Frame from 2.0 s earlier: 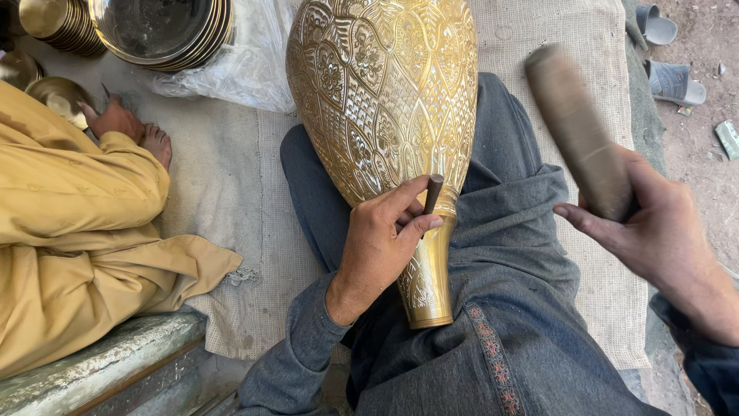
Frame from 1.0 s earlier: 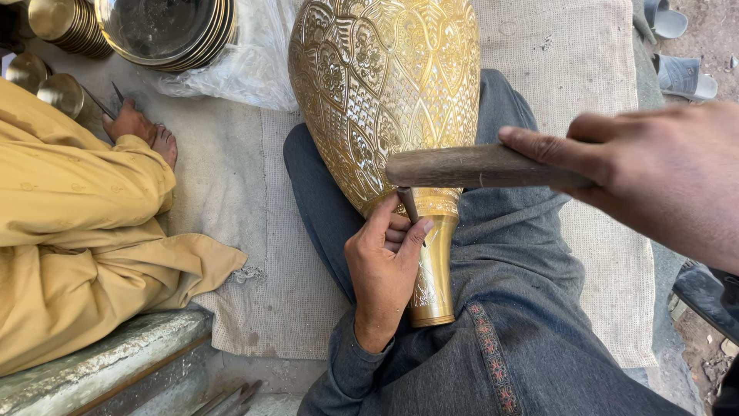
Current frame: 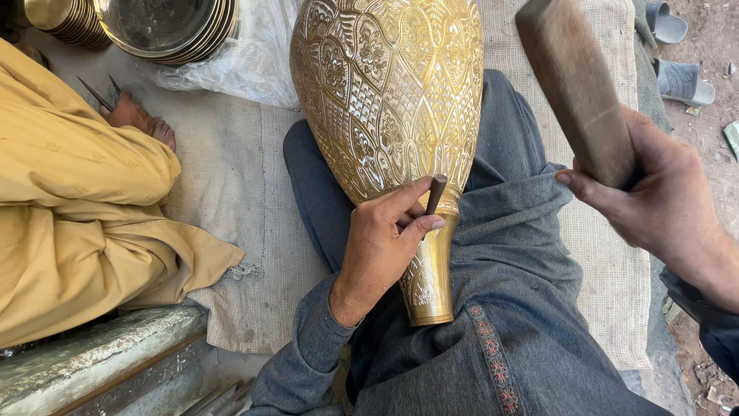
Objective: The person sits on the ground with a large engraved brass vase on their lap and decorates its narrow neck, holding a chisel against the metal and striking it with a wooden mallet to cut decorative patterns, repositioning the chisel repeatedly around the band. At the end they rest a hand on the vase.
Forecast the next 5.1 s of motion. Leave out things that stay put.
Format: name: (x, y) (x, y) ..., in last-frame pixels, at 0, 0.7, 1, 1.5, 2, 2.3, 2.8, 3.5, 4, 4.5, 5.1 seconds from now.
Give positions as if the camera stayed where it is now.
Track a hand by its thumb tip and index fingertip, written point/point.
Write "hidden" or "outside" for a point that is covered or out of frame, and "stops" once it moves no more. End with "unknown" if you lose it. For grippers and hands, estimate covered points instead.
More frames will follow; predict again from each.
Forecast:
wooden mallet stick: (583, 102) (524, 126) (493, 127) (525, 146) (590, 137) (622, 150) (579, 181) (597, 171) (570, 194) (571, 181) (545, 173)
small metal chisel: (434, 199) (418, 206) (404, 211) (419, 208) (443, 208) (449, 208) (454, 213) (451, 214) (447, 213) (421, 204) (430, 204)
left hand: (443, 220)/(438, 180) (432, 220)/(414, 185) (422, 222)/(397, 193) (433, 223)/(415, 183) (447, 230)/(446, 188) (448, 232)/(453, 190) (451, 241)/(458, 193) (450, 239)/(457, 194) (447, 240)/(452, 197) (432, 225)/(426, 178) (440, 224)/(432, 183)
right hand: (549, 190)/(558, 136) (544, 163)/(517, 96) (525, 179)/(495, 98) (541, 190)/(525, 130) (568, 216)/(589, 136) (574, 214)/(595, 184) (562, 240)/(579, 192) (565, 238)/(582, 190) (573, 247)/(576, 189) (573, 228)/(578, 161) (592, 213)/(563, 165)

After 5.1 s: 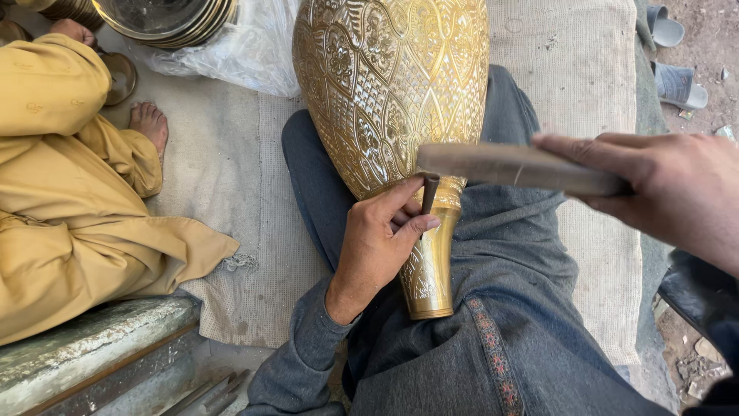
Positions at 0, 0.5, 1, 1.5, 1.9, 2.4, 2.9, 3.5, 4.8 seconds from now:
wooden mallet stick: (543, 170) (533, 160) (512, 148) (518, 147) (533, 82) (493, 89) (443, 80) (477, 59) (500, 83)
small metal chisel: (428, 199) (426, 198) (411, 207) (393, 207) (377, 203) (400, 194) (377, 209) stops
left hand: (438, 219)/(432, 177) (438, 217)/(423, 177) (428, 219)/(403, 180) (412, 215)/(391, 190) (393, 205)/(368, 179) (418, 202)/(401, 174) (394, 206)/(371, 194) (396, 210)/(377, 202) (403, 212)/(383, 201)
right hand: (587, 211)/(561, 163) (573, 199)/(546, 149) (542, 182)/(502, 134) (533, 183)/(495, 124) (513, 105)/(465, 54) (487, 133)/(437, 90) (403, 104)/(305, 117) (413, 178)/(376, 166) (442, 140)/(375, 126)

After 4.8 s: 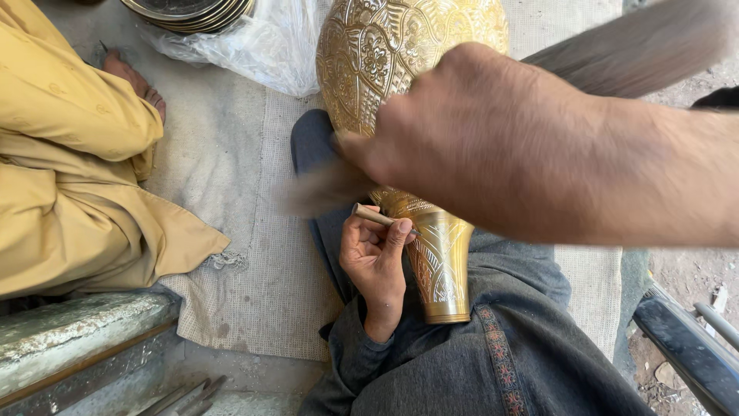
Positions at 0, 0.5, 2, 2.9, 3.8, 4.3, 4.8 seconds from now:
wooden mallet stick: (520, 104) (516, 105) (569, 135) (550, 153) (527, 146) (532, 149) (536, 118)
small metal chisel: (382, 220) (389, 213) (427, 203) (391, 208) (419, 198) stops
left hand: (403, 221)/(383, 209) (409, 219)/(392, 194) (433, 222)/(431, 184) (408, 214)/(381, 182) (432, 211)/(421, 176) stops
right hand: (459, 152)/(392, 132) (505, 118)/(395, 130) (579, 189)/(581, 111) (529, 179)/(507, 119) (542, 176)/(514, 133) (549, 185)/(527, 130) (550, 154)/(523, 92)

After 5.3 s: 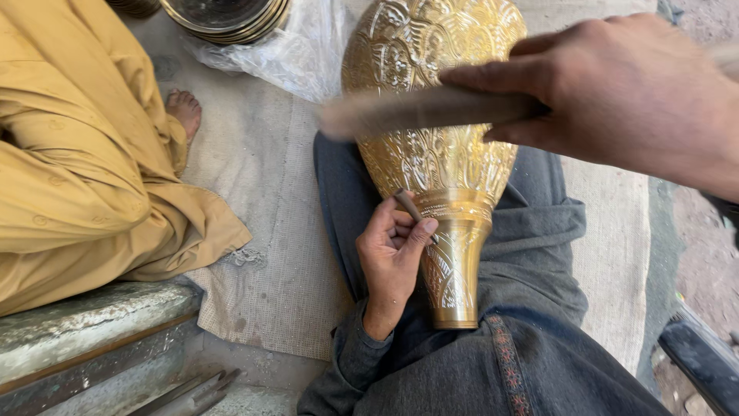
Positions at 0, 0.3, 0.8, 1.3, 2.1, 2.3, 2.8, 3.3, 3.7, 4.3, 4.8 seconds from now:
wooden mallet stick: (508, 96) (517, 120) (489, 110) (525, 134) (490, 127) (522, 126) (499, 119) (567, 148) (617, 178) (558, 201) (524, 124)
small metal chisel: (413, 213) (397, 219) (406, 221) (406, 222) (409, 223) (410, 222) (422, 210) (449, 208) (462, 214) (429, 215) (430, 213)
left hand: (432, 220)/(413, 193) (413, 222)/(389, 195) (423, 225)/(403, 197) (424, 226)/(400, 199) (429, 229)/(406, 202) (429, 227)/(406, 198) (439, 221)/(418, 185) (458, 228)/(450, 185) (465, 236)/(467, 190) (448, 224)/(427, 188) (445, 225)/(431, 191)
right hand: (492, 129)/(451, 80) (529, 166)/(483, 101) (471, 133)/(426, 80) (493, 148)/(437, 138) (461, 158)/(405, 102) (555, 150)/(487, 116) (508, 165)/(465, 81) (588, 194)/(577, 130) (617, 225)/(616, 156) (581, 242)/(570, 183) (533, 173)/(520, 90)

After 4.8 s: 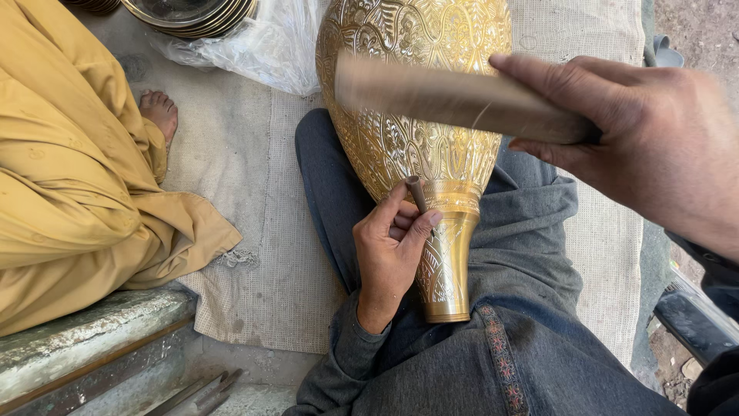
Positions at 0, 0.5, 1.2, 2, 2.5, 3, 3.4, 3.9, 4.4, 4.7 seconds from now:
wooden mallet stick: (508, 105) (546, 138) (517, 155) (494, 132) (508, 110) (529, 118) (527, 150) (539, 153) (572, 161) (570, 174)
small metal chisel: (420, 201) (440, 197) (424, 203) (415, 218) (418, 218) (429, 205) (439, 205) (449, 207) (460, 215) (441, 209)
left hand: (436, 213)/(419, 179) (451, 219)/(442, 174) (439, 217)/(423, 179) (433, 226)/(406, 190) (435, 227)/(411, 192) (444, 220)/(426, 183) (449, 225)/(436, 184) (456, 229)/(449, 187) (459, 239)/(463, 195) (453, 230)/(447, 185)
right hand: (520, 155)/(502, 69) (559, 189)/(558, 116) (529, 199)/(499, 134) (507, 184)/(462, 106) (527, 173)/(496, 90) (551, 181)/(537, 95) (553, 192)/(529, 130) (551, 208)/(536, 134) (570, 217)/(571, 144) (569, 224)/(579, 157)

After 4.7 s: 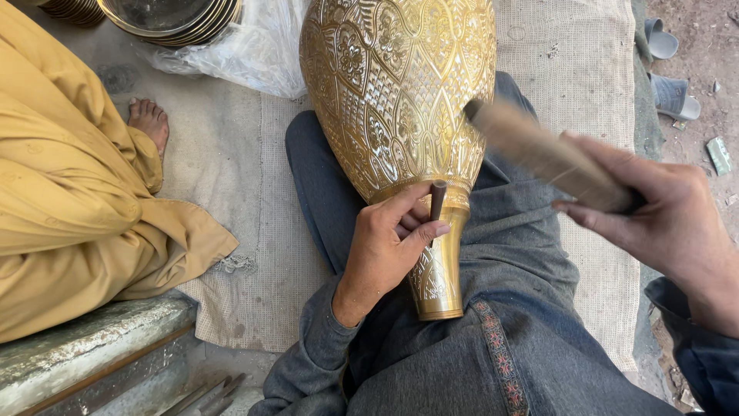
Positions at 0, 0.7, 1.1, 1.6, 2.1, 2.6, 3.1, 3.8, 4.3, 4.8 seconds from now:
wooden mallet stick: (563, 164) (535, 154) (519, 164) (524, 159) (573, 137) (571, 207) (549, 206) (560, 210) (559, 214) (549, 167)
small metal chisel: (435, 206) (440, 209) (422, 215) (423, 211) (441, 210) (399, 196) hidden hidden hidden hidden
left hand: (448, 226)/(440, 181) (450, 230)/(439, 190) (437, 227)/(417, 196) (437, 227)/(417, 191) (452, 230)/(442, 188) (412, 211)/(404, 202) (392, 263)/(401, 249) (455, 243)/(457, 221) (438, 254)/(435, 238) (438, 250)/(431, 241)
right hand: (565, 215)/(572, 146) (560, 192)/(542, 139) (547, 195)/(521, 143) (543, 181)/(505, 130) (584, 187)/(585, 113) (586, 245)/(592, 176) (523, 200)/(543, 185) (533, 187)/(548, 192) (539, 175)/(558, 179) (537, 150)/(552, 142)

